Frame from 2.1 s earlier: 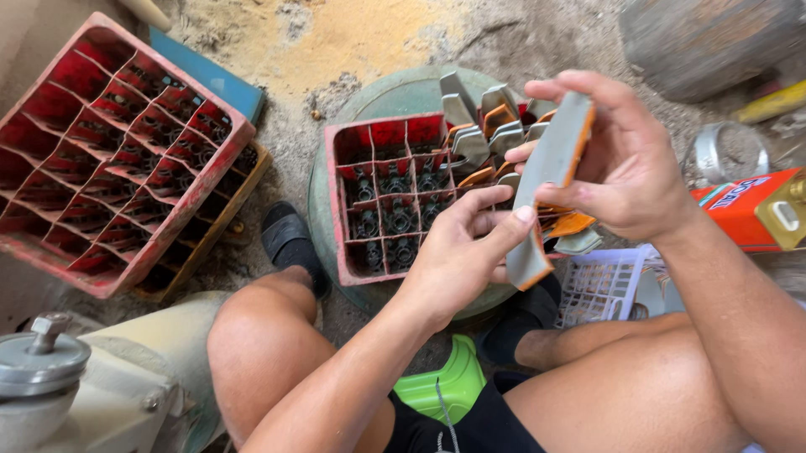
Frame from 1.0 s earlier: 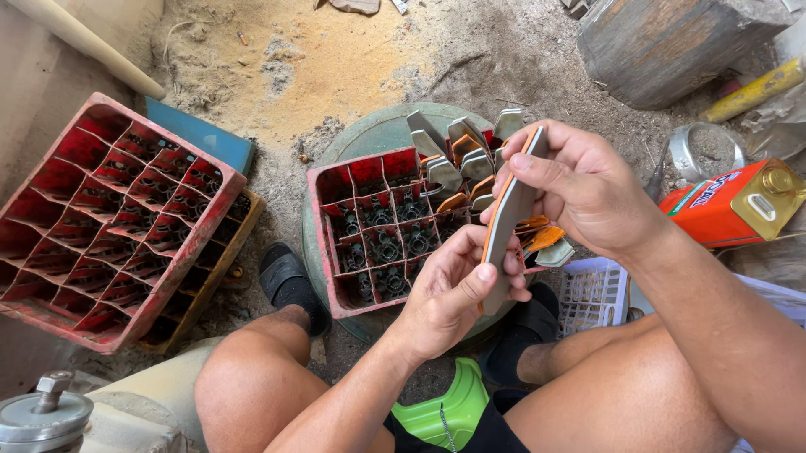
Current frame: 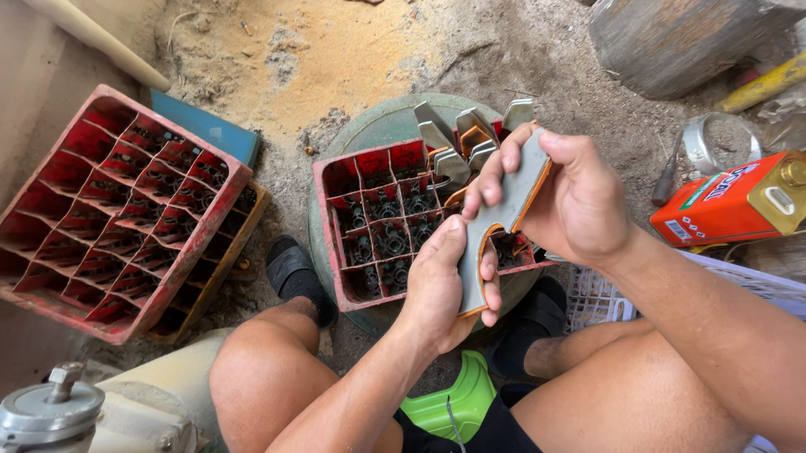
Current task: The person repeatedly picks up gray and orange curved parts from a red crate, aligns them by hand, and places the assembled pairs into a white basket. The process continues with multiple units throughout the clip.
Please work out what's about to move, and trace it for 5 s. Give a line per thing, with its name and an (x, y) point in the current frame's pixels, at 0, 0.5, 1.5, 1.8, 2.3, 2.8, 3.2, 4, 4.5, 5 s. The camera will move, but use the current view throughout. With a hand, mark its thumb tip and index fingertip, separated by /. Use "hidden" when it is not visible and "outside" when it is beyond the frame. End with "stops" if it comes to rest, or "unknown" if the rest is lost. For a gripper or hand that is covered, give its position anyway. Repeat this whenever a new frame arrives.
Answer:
gray and orange layered curved piece: (499, 214) (504, 227) (427, 195) (422, 193) (426, 194) (470, 213) (474, 213) (473, 213) (476, 216) (481, 223)
gray curved piece: hidden hidden (497, 200) (493, 190) (527, 161) (487, 214) (488, 216) (487, 215) (490, 219) (491, 224)
left hand: (453, 217)/(479, 231) (484, 234)/(524, 258) (430, 205)/(445, 194) (430, 206)/(449, 184) (436, 209)/(450, 193) (470, 236)/(471, 205) (473, 239)/(475, 206) (476, 237)/(478, 203) (478, 242)/(481, 211) (482, 239)/(489, 217)
right hand: (548, 137)/(516, 172) (505, 192)/(487, 163) (507, 204)/(511, 191) (502, 183)/(501, 177) (506, 119)/(514, 74) (483, 196)/(461, 146) (480, 198)/(462, 151) (484, 202)/(463, 144) (482, 191)/(464, 148) (483, 181)/(467, 154)

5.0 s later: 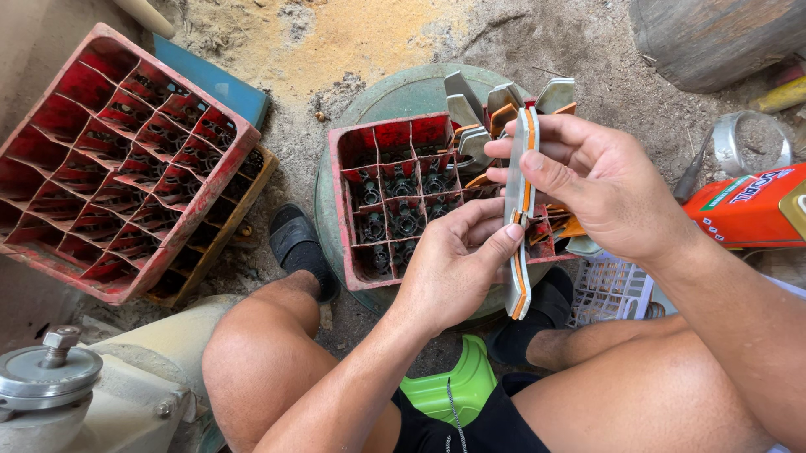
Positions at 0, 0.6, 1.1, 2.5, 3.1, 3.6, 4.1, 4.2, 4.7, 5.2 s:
gray and orange layered curved piece: (516, 208) (520, 212) (516, 218) (507, 224) (534, 220) (525, 215) (528, 210) (532, 210) (556, 222) (575, 190)
gray curved piece: (528, 210) (529, 215) (524, 221) (514, 225) (545, 221) (536, 218) (539, 213) (543, 213) (565, 226) (589, 193)
left hand: (517, 226)/(523, 202) (520, 228)/(528, 220) (512, 232)/(522, 225) (518, 238)/(520, 233) (536, 256)/(545, 257) (529, 245)/(534, 238) (534, 240)/(540, 234) (537, 237)/(541, 238) (522, 211)/(540, 274) (531, 174)/(555, 235)
right hand: (528, 161)/(508, 130) (526, 149)/(511, 132) (532, 163)/(516, 137) (510, 177)/(500, 120) (536, 234)/(526, 116) (535, 206)/(511, 148) (537, 203)/(518, 149) (541, 202)/(522, 146) (627, 62)/(579, 161) (799, 36)/(625, 140)

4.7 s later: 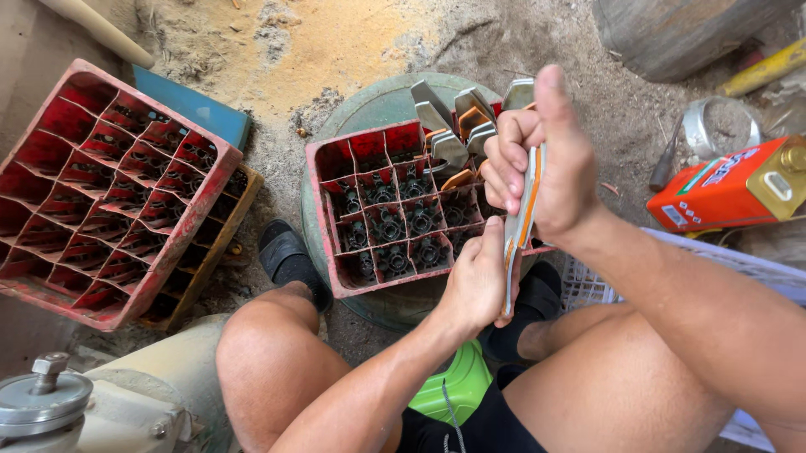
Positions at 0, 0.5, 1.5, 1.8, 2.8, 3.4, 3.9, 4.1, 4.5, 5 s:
gray and orange layered curved piece: (519, 224) (530, 191) (593, 172) outside (757, 333) (746, 323) (747, 316) (746, 309) (745, 306) (730, 301)
gray curved piece: (528, 226) (542, 193) (600, 174) outside (755, 334) (745, 325) (745, 317) (744, 311) (744, 308) (730, 304)
left hand: (490, 216)/(513, 275) (492, 181)/(518, 236) (524, 166)/(558, 213) (626, 317)/(598, 298) (532, 291)/(505, 263) (538, 297)/(508, 269) (607, 329)/(612, 286) (615, 391)/(630, 283) (624, 393)/(640, 278) (539, 396)/(554, 344)
right hand: (558, 74)/(531, 166) (692, 43)/(563, 144) (586, 217)/(614, 104) (787, 274)/outside (747, 337)/(767, 320) (741, 333)/(755, 313) (742, 330)/(755, 308) (743, 324)/(757, 304) (738, 325)/(754, 294) (682, 205)/(688, 178)

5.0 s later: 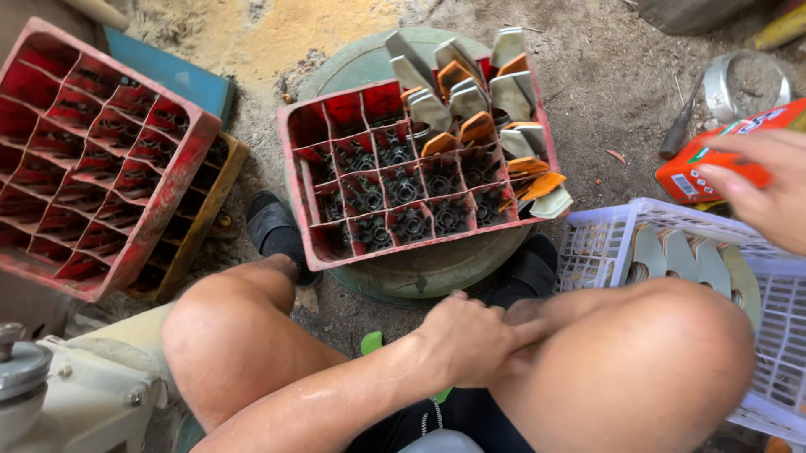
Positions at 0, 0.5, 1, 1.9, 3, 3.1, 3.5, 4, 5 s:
gray curved piece: (429, 113) (429, 113) (429, 113) (380, 134) (408, 130) (401, 129) (379, 95) (445, 125) (446, 140)
orange curved piece: (438, 145) (438, 145) (438, 145) (403, 156) (436, 140) (445, 138) (479, 129) (464, 130) (460, 147)
left hand: (520, 374)/(541, 321) (455, 319)/(436, 275) (441, 320)/(443, 267) (392, 277)/(365, 237) (400, 176)/(413, 132) (398, 168)/(420, 149) (363, 138)/(370, 102) (426, 157)/(430, 138) (440, 169)/(442, 152)
right hand: (696, 172)/(705, 140) (422, 159)/(410, 115) (434, 167)/(422, 148) (404, 167)/(398, 163) (400, 130)/(418, 114) (414, 148)/(423, 118) (470, 130)/(463, 37) (454, 120)/(438, 46) (437, 114)/(428, 48)

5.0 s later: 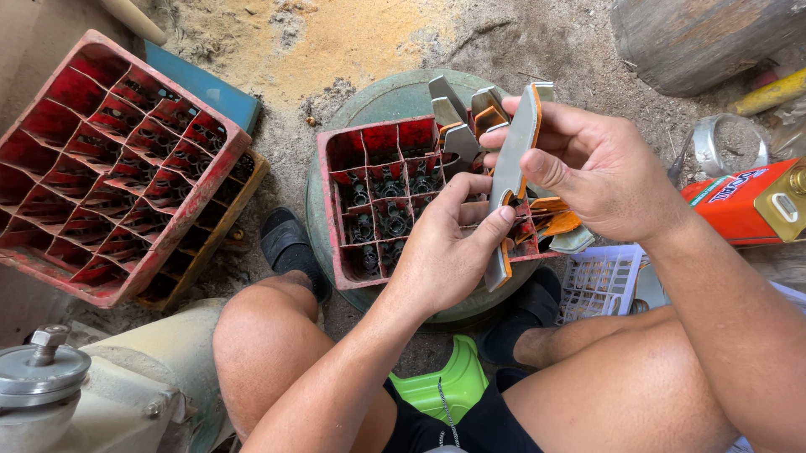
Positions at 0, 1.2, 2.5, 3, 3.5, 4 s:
gray curved piece: (508, 179) (526, 195) (531, 189) (532, 194) (529, 178) (539, 161)
orange curved piece: (521, 186) (534, 197) (539, 193) (544, 199) (544, 189) (543, 157)
left hand: (510, 207)/(506, 190) (524, 215)/(524, 215) (534, 237)/(540, 231) (499, 201)/(523, 250) (491, 181)/(527, 227) (464, 154)/(534, 201)
right hand: (527, 160)/(508, 99) (552, 196)/(523, 87) (534, 174)/(521, 112) (612, 99)/(543, 129) (628, 43)/(544, 114) (707, 25)/(569, 98)

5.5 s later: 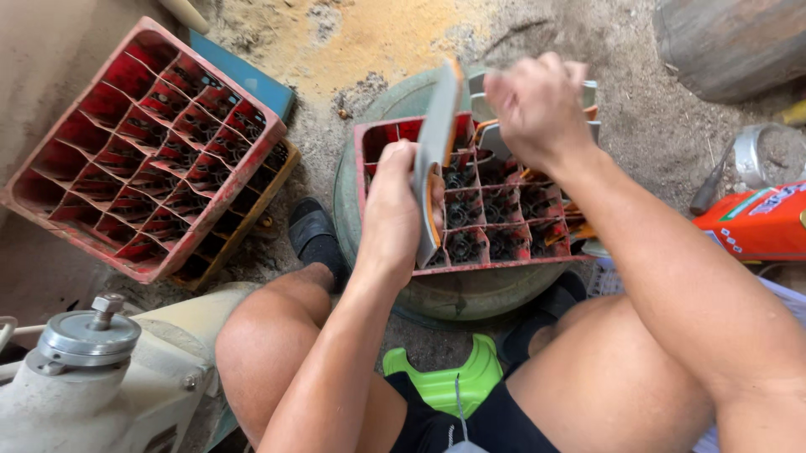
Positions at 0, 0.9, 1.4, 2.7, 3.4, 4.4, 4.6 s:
gray curved piece: (431, 157) (381, 145) (463, 183) (507, 192) (504, 196) (524, 197) (525, 195)
orange curved piece: (440, 161) (391, 146) (469, 185) (515, 193) (511, 196) (531, 197) (531, 195)
gray curved piece: hidden (498, 134) (573, 159) (522, 193) (517, 197) (537, 198) (537, 196)
left hand: (402, 146)/(432, 163) (379, 169)/(394, 143) (457, 188)/(484, 177) (504, 204)/(517, 189) (503, 204)/(515, 193) (536, 244)/(547, 233) (534, 236)/(541, 225)
right hand: (472, 86)/(494, 112) (503, 125)/(505, 116) (545, 142)/(558, 72) (523, 160)/(516, 112) (514, 164)/(502, 119) (536, 209)/(540, 94) (526, 202)/(534, 91)

